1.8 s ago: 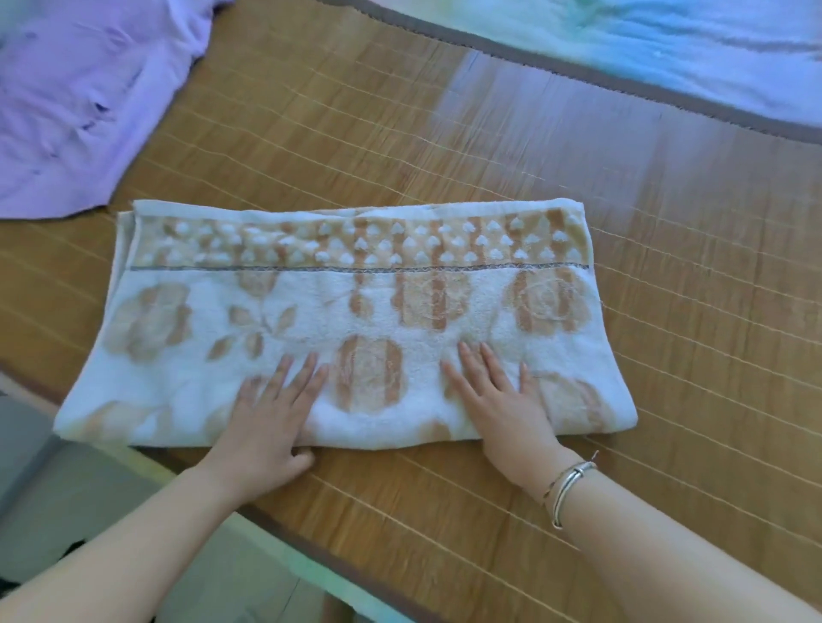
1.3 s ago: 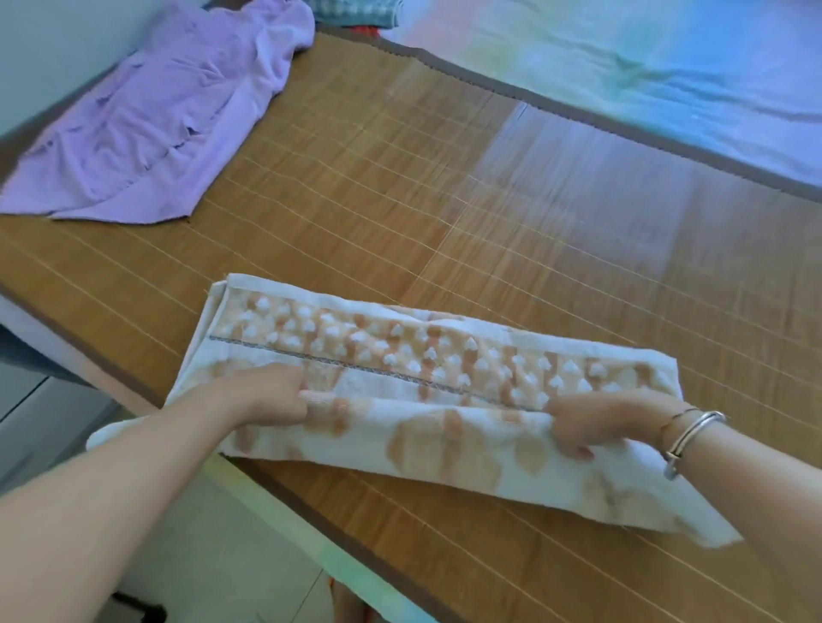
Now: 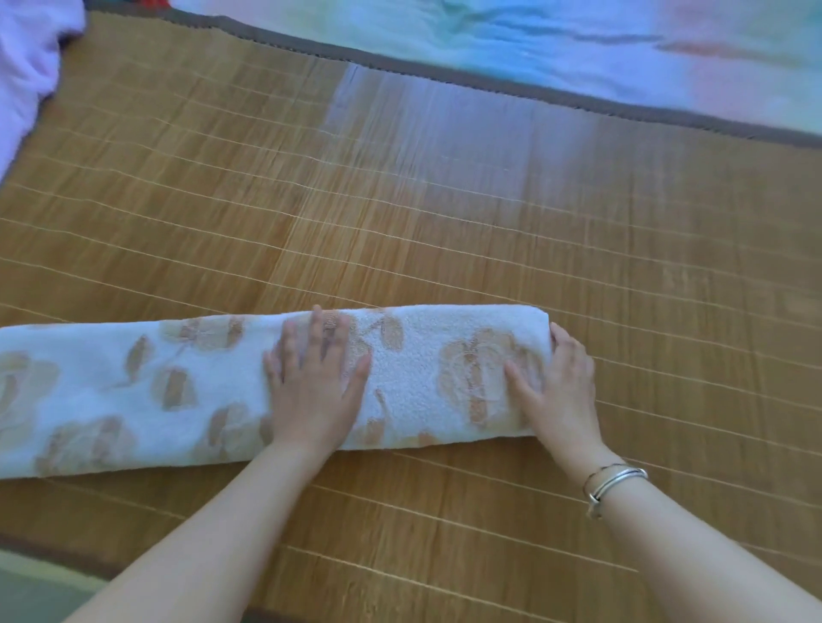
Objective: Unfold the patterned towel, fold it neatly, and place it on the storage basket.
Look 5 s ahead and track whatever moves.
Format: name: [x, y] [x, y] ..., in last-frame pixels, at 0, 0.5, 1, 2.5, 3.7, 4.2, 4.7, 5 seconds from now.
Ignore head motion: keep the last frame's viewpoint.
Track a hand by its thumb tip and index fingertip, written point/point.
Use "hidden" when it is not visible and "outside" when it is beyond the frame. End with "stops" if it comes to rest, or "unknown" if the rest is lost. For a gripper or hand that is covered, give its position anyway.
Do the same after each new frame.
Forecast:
white towel with brown floral pattern: [257, 385] [313, 397] [317, 404] [231, 391] [239, 396] [238, 400] [277, 387] [283, 395]
left hand: [364, 352]/[338, 311] [464, 372]/[440, 336] [329, 339]/[384, 345] [178, 282]/[181, 308] [122, 444]/[127, 439] [103, 405]/[117, 416] [187, 353]/[183, 363] [198, 363]/[161, 376]
right hand: [508, 361]/[553, 325] [542, 370]/[525, 374] [317, 362]/[347, 332] [185, 289]/[186, 289] [193, 301]/[232, 306] [180, 287]/[227, 282] [353, 371]/[424, 338] [346, 379]/[426, 387]

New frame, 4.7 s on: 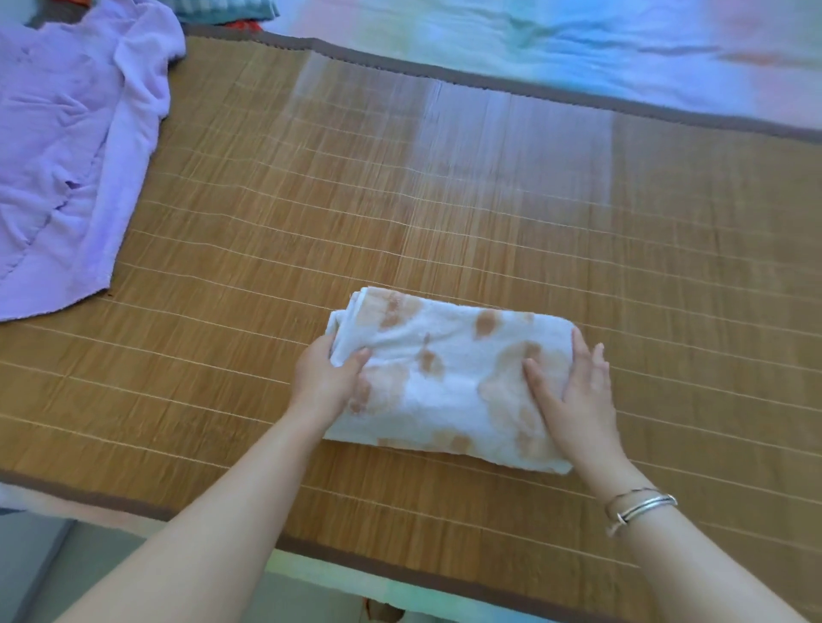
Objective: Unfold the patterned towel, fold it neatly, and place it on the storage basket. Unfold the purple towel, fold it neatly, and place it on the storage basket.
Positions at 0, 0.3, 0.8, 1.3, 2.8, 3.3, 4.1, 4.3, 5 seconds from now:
white towel with brown floral pattern: [456, 379] [448, 387] [374, 473] hidden hidden hidden hidden hidden hidden
left hand: [365, 351]/[355, 360] [367, 361]/[322, 373] [228, 437]/[217, 462] unknown
right hand: [523, 364]/[572, 334] [505, 372]/[556, 379] [438, 399]/[454, 394] unknown

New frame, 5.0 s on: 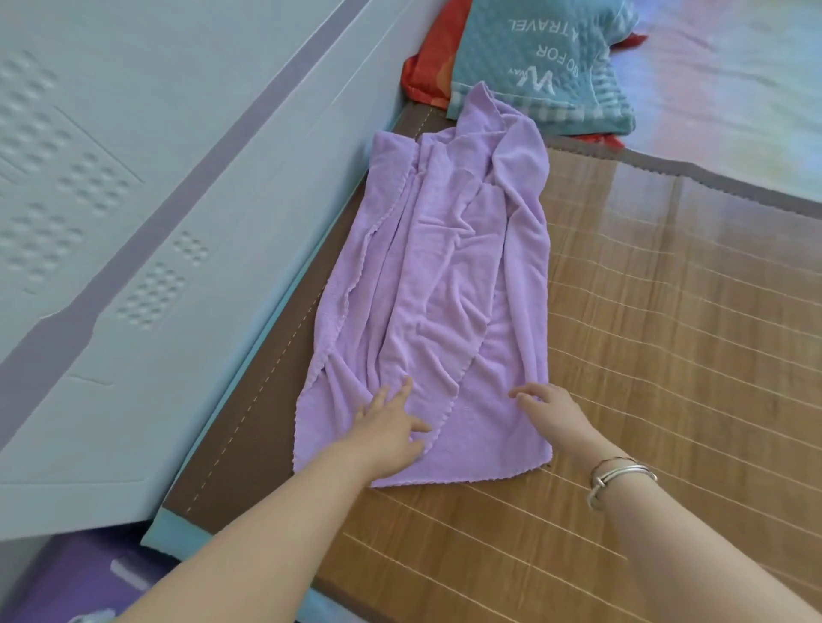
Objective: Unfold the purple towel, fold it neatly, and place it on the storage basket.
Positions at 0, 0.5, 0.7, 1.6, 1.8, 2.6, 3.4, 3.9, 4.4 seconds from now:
purple towel: [437, 295] [431, 298] [443, 274] [445, 288] [445, 288] [806, 514] outside outside outside
left hand: [422, 436]/[432, 423] [423, 421]/[427, 395] [467, 400]/[473, 367] [460, 398]/[469, 372] [466, 402]/[476, 379] outside unknown
right hand: [520, 397]/[506, 404] [522, 382]/[521, 399] [552, 349]/[548, 357] [527, 395]/[531, 390] [502, 373]/[532, 362] outside unknown

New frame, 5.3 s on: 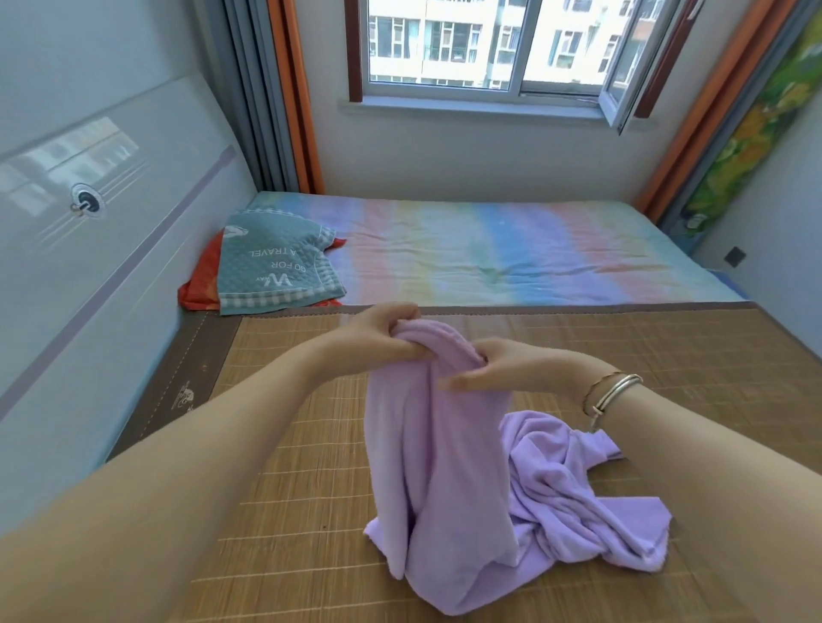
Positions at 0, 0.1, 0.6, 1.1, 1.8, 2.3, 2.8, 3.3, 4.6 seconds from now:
purple towel: [475, 482] [468, 477] [451, 457] [464, 374] [392, 248] [374, 419] [358, 450] [371, 444] [440, 437]
left hand: [429, 351]/[411, 345] [425, 334]/[408, 332] [313, 380]/[317, 368] [330, 249]/[336, 244] [237, 269]/[244, 271] [210, 577]/[226, 563] [213, 620]/[216, 583] [407, 494]/[408, 473] [494, 420]/[487, 402]
right hand: [436, 386]/[439, 383] [464, 432]/[459, 418] [542, 443]/[537, 428] [510, 268]/[495, 264] [507, 288]/[507, 277] [482, 531]/[457, 508] [440, 575]/[436, 557] [494, 474]/[492, 479] [563, 418]/[566, 406]

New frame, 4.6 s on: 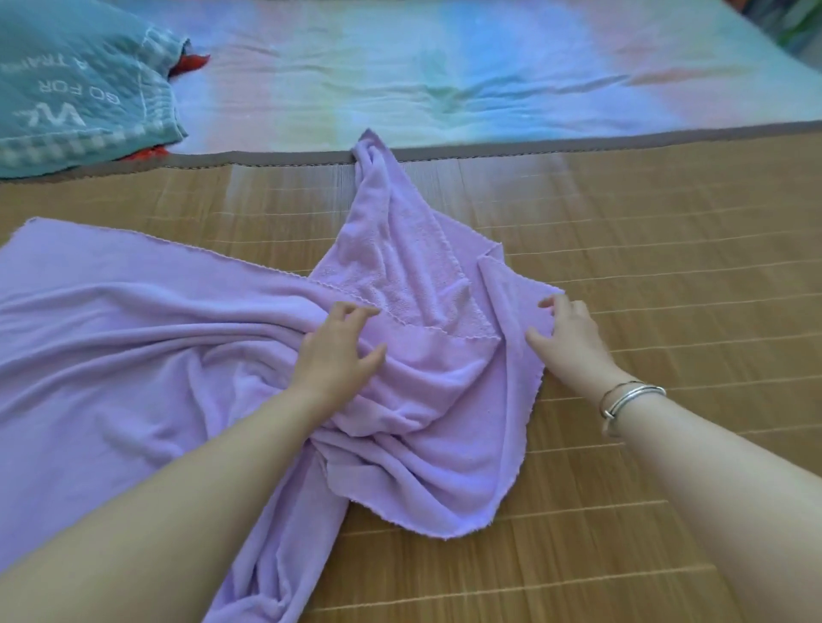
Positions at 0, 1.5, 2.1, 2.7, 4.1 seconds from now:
purple towel: [302, 372] [620, 402] outside outside [658, 423]
left hand: [384, 344]/[377, 310] [668, 293]/[663, 296] outside outside [551, 334]/[564, 319]
right hand: [529, 332]/[538, 310] [778, 365]/[806, 366] outside outside [748, 367]/[718, 343]

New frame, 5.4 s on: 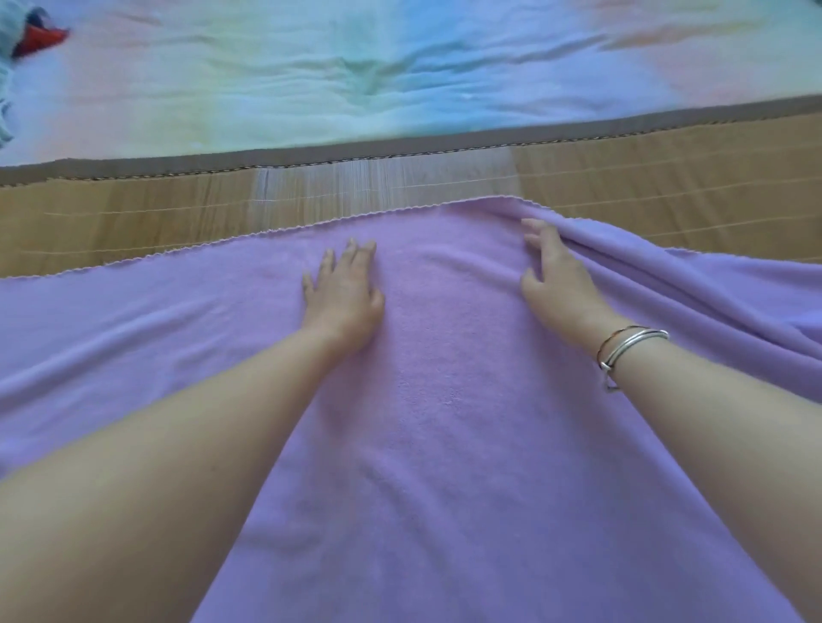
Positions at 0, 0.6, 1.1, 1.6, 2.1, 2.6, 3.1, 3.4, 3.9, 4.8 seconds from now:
purple towel: [430, 411] [754, 441] outside outside outside outside outside outside outside outside
left hand: [370, 289]/[368, 240] [820, 296]/[812, 267] outside outside outside outside outside outside/[148, 306] outside outside
right hand: [533, 271]/[525, 219] outside outside outside outside outside unknown

